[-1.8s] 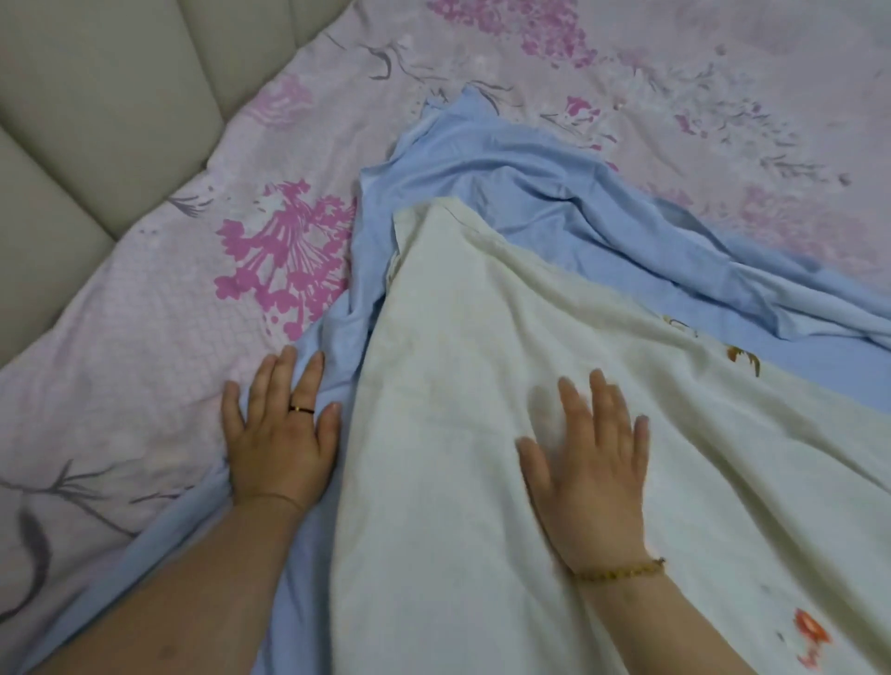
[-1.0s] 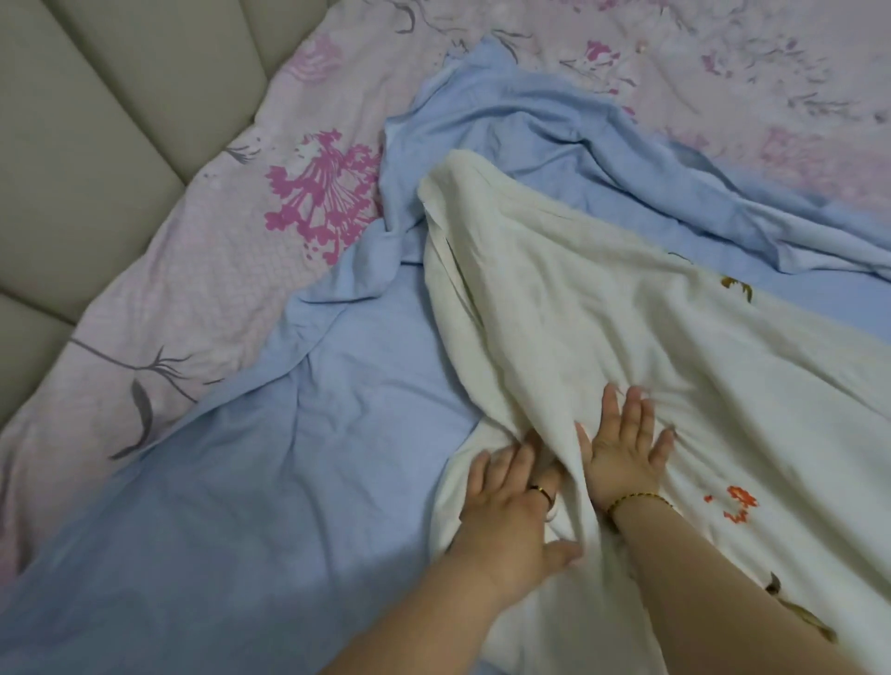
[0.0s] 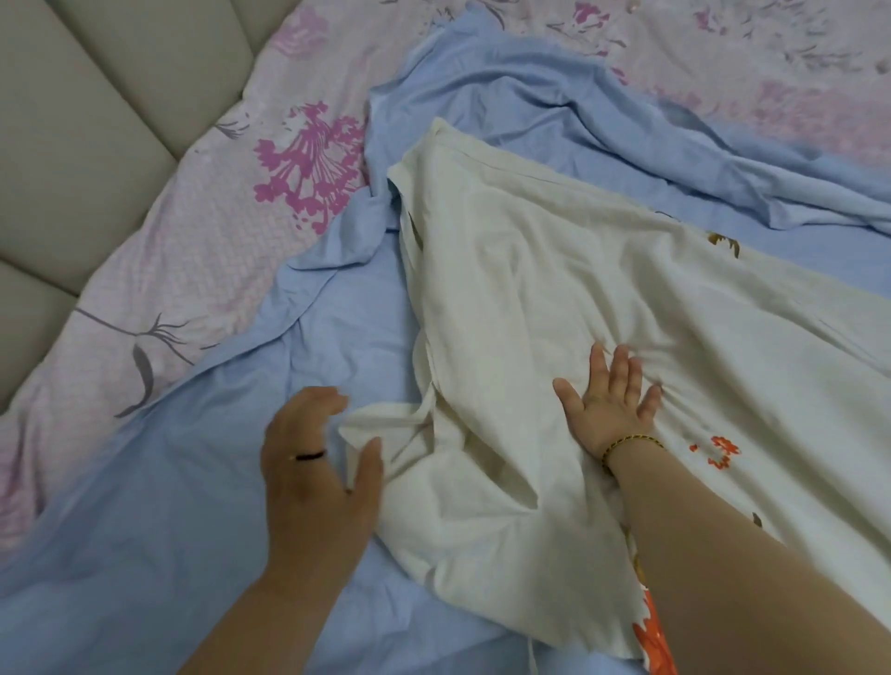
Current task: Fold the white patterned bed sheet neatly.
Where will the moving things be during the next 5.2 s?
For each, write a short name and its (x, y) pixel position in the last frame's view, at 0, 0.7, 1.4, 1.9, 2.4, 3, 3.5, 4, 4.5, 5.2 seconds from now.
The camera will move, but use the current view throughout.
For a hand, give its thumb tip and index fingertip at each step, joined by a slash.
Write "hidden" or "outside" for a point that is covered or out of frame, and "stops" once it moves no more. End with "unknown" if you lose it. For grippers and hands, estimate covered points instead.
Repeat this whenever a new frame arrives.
left hand: (385, 432)/(376, 391) (465, 588)/(428, 566) (553, 455)/(558, 438) (483, 473)/(496, 428) (436, 527)/(429, 554) (442, 466)/(449, 467) (323, 442)/(330, 451) (490, 477)/(452, 410) (460, 651)/(453, 597) (322, 520)/(313, 551)
right hand: (557, 378)/(595, 344) (557, 377)/(595, 344) (561, 403)/(600, 343) (565, 399)/(600, 341) (562, 391)/(598, 342) (562, 391)/(598, 340) (561, 392)/(598, 340) (563, 393)/(598, 340) (557, 378)/(596, 341) (558, 378)/(596, 342)

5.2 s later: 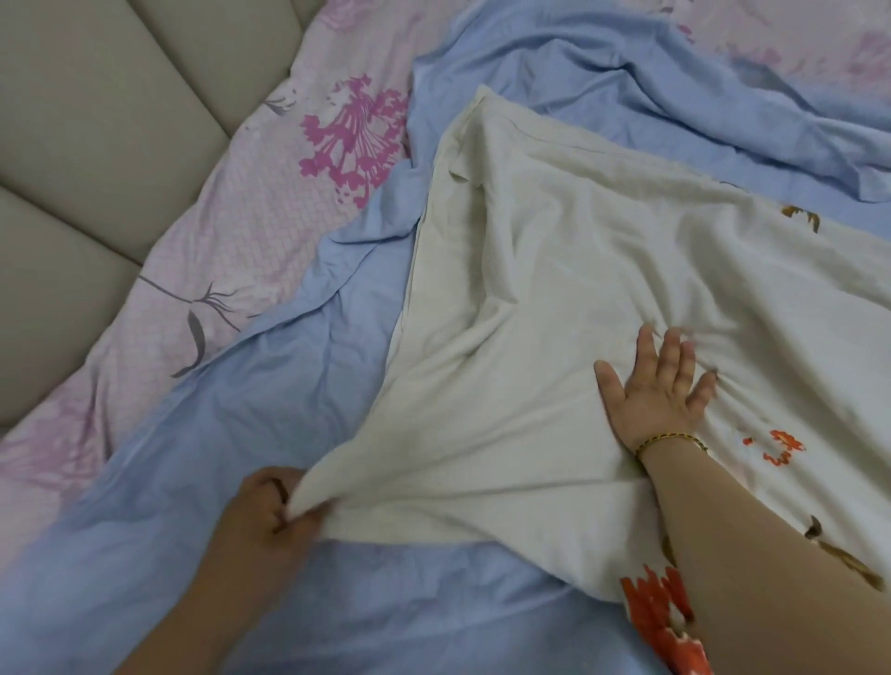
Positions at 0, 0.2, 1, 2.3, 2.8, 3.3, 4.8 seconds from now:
white floral bed sheet: (724, 404) (722, 407) (636, 330) (651, 372) (677, 411) outside outside
left hand: (354, 485)/(344, 513) (359, 490)/(348, 457) (364, 290)/(344, 254) (356, 303)/(346, 250) unknown
right hand: (600, 361)/(644, 325) (599, 360)/(643, 324) (472, 174)/(521, 156) (697, 241)/(715, 232) (752, 310)/(816, 260) (849, 429)/(872, 383) outside

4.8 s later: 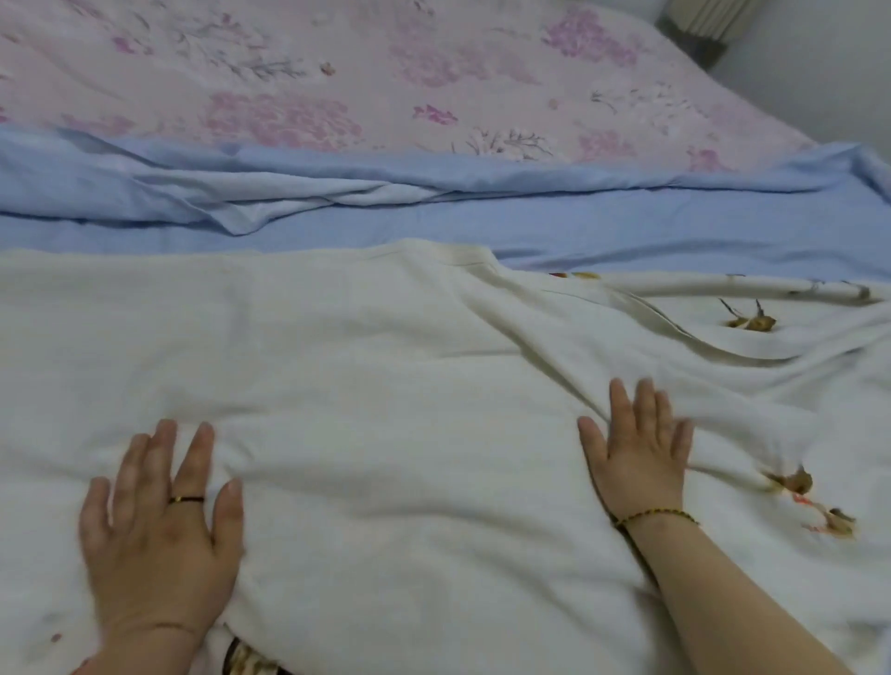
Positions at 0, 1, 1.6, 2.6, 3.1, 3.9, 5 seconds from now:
white floral bed sheet: (529, 466) (677, 433) (655, 420) (711, 431) (778, 428) (796, 420) (841, 486)
left hand: (234, 472)/(200, 427) (550, 428)/(517, 400) (549, 424)/(523, 387) (851, 532)/(739, 495) outside/(831, 515) (830, 611)/(764, 575) outside/(790, 448)
right hand: (581, 402)/(614, 364) (727, 370)/(698, 352) (704, 293)/(716, 268) (817, 442)/(789, 405) outside/(885, 470) outside (861, 389)/(835, 342)

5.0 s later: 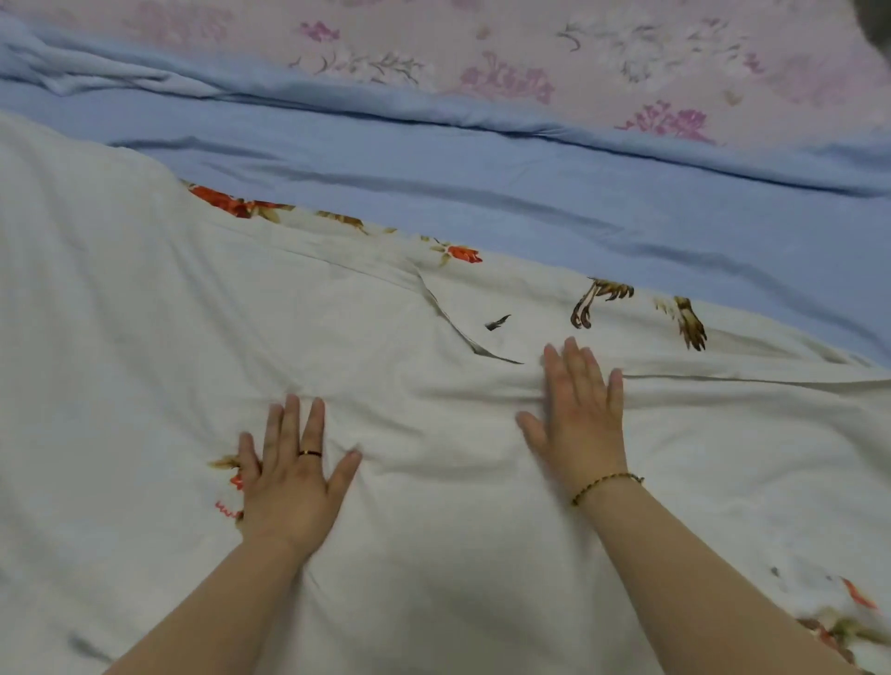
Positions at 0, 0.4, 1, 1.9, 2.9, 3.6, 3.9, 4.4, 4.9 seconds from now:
white floral bed sheet: (390, 466) (396, 439) (478, 417) (634, 458) (725, 512) outside outside outside outside
left hand: (351, 457)/(301, 383) (375, 356)/(351, 323) (429, 256)/(415, 250) (623, 411)/(603, 369) (609, 420)/(594, 384) outside outside outside outside
right hand: (524, 399)/(549, 342) (508, 339)/(532, 351) (612, 294)/(617, 290) (715, 377)/(733, 339) outside outside outside outside outside

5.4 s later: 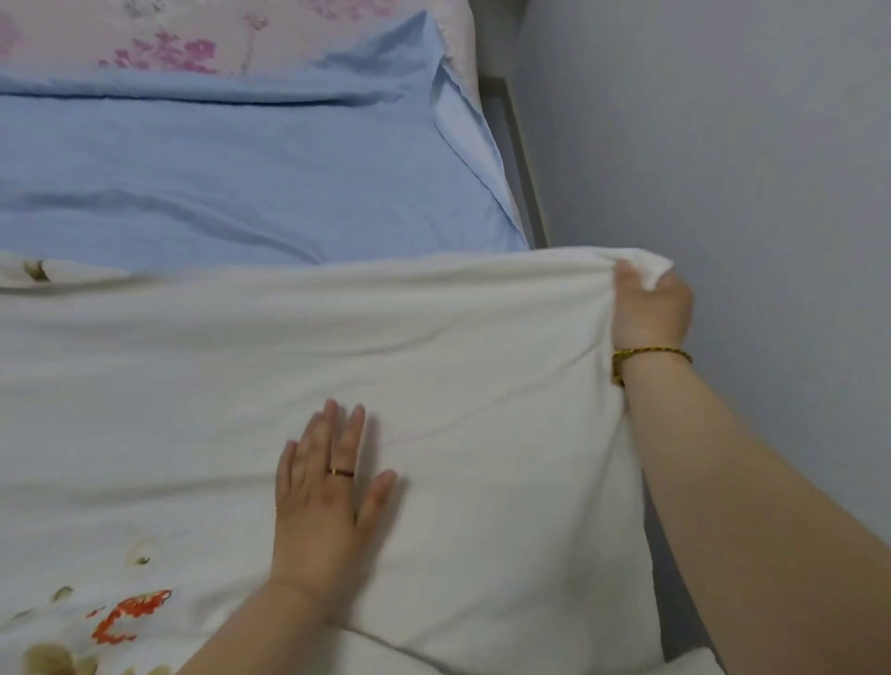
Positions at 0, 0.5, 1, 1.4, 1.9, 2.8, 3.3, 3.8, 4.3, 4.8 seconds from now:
white floral bed sheet: (265, 459) (298, 478) (310, 592) outside hidden hidden outside (138, 437) (282, 423) (308, 361)
left hand: (391, 446)/(370, 399) (398, 430)/(369, 369) outside outside outside outside outside (434, 491)/(457, 515) (594, 381)/(535, 328) (537, 260)/(552, 261)
right hand: (616, 262)/(603, 271) (574, 492)/(556, 503) outside outside outside (709, 564)/(665, 554) (579, 513)/(567, 514) (507, 329)/(480, 314) (572, 341)/(564, 346) (564, 298)/(567, 289)

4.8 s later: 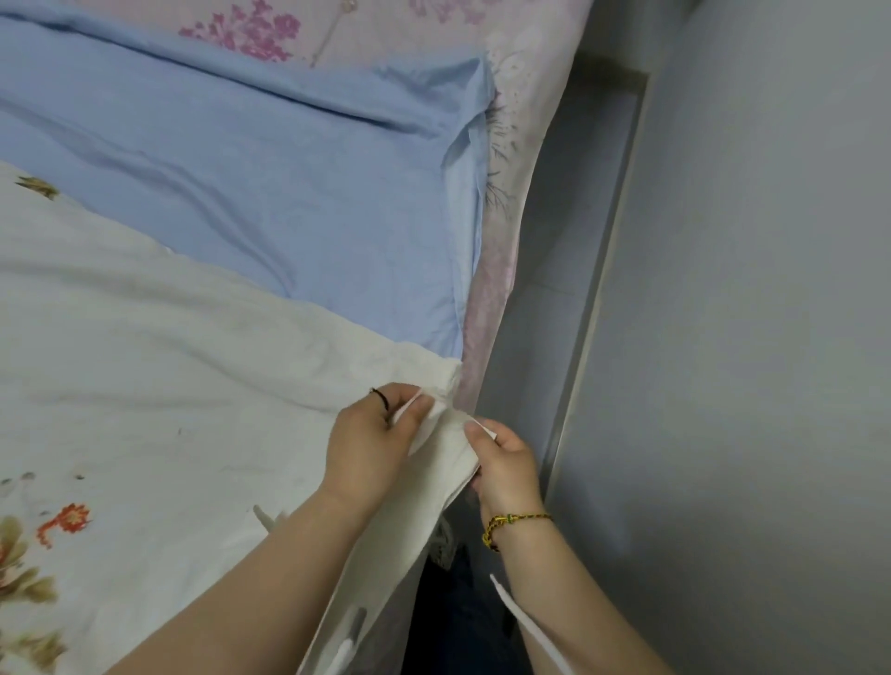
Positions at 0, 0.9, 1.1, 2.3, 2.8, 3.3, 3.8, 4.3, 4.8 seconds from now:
white floral bed sheet: (153, 438) outside outside outside hidden hidden hidden hidden outside
left hand: (423, 392)/(434, 400) (337, 571)/(304, 477) (208, 579)/(203, 535) outside unknown
right hand: (460, 421)/(456, 420) (445, 374)/(437, 341) (459, 350)/(458, 292) (217, 226)/(69, 234) outside unknown

